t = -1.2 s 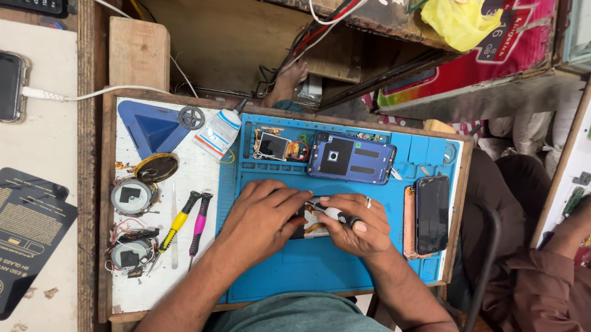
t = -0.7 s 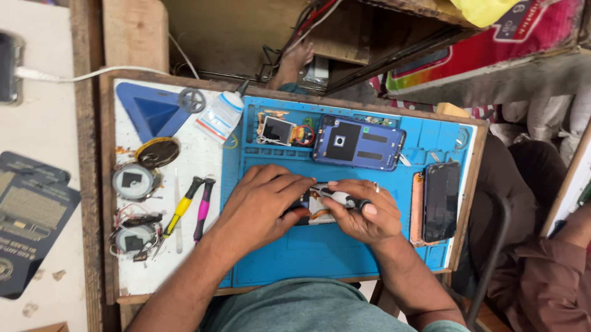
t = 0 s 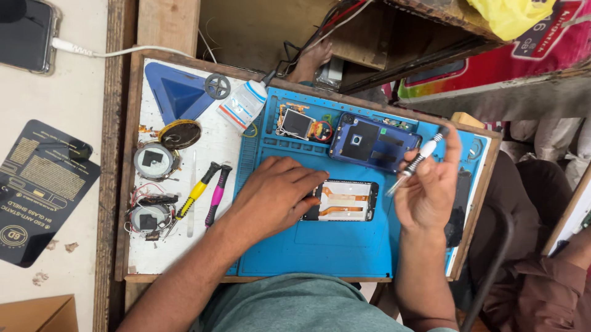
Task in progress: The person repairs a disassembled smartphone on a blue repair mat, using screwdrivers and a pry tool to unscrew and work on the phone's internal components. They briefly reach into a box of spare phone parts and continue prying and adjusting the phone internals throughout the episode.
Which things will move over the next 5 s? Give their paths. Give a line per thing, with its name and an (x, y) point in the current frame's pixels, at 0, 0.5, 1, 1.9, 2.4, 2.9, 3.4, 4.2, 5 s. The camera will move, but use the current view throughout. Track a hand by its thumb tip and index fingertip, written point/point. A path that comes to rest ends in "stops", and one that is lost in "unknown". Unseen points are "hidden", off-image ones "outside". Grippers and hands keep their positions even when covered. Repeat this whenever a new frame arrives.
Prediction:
black and white precision screwdriver: (422, 155) (393, 156) (412, 161) (394, 178) (400, 193) (385, 183) (381, 183) (348, 182) (342, 183)
opened smartphone with exposed internals: (338, 200) (333, 197) (332, 195) (335, 194) (338, 197) (338, 196) (335, 196) (324, 195) (319, 194)
left hand: (315, 208)/(324, 176) (297, 243)/(331, 177) (305, 222)/(326, 174) (308, 222)/(322, 180) (313, 224)/(325, 174) (316, 224)/(327, 170) (314, 225)/(324, 172) (308, 226)/(320, 175) (305, 221)/(314, 171)
right hand: (425, 166)/(448, 128) (380, 167)/(435, 139) (414, 168)/(438, 123) (378, 183)/(437, 165) (381, 190)/(444, 201) (367, 183)/(417, 193) (365, 181)/(411, 193) (328, 186)/(365, 184) (329, 185)/(351, 188)

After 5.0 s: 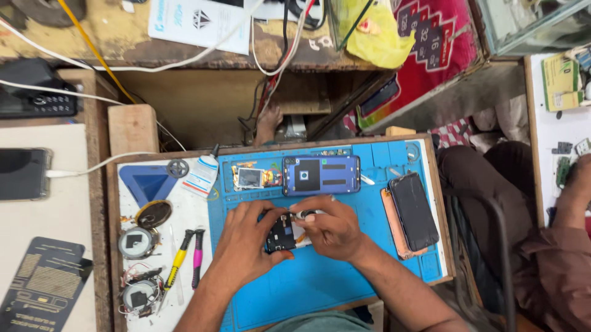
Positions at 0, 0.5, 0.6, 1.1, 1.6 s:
black and white precision screwdriver: (304, 215) (304, 207) (307, 206) (303, 206) (297, 204)
left hand: (289, 261)/(283, 213) (289, 255)/(283, 208) (289, 255)/(282, 209) (287, 252)/(283, 201) (281, 250)/(281, 200)
right hand: (296, 221)/(308, 216) (296, 220)/(315, 206) (297, 215)/(316, 204) (299, 213)/(309, 205) (290, 219)/(305, 202)

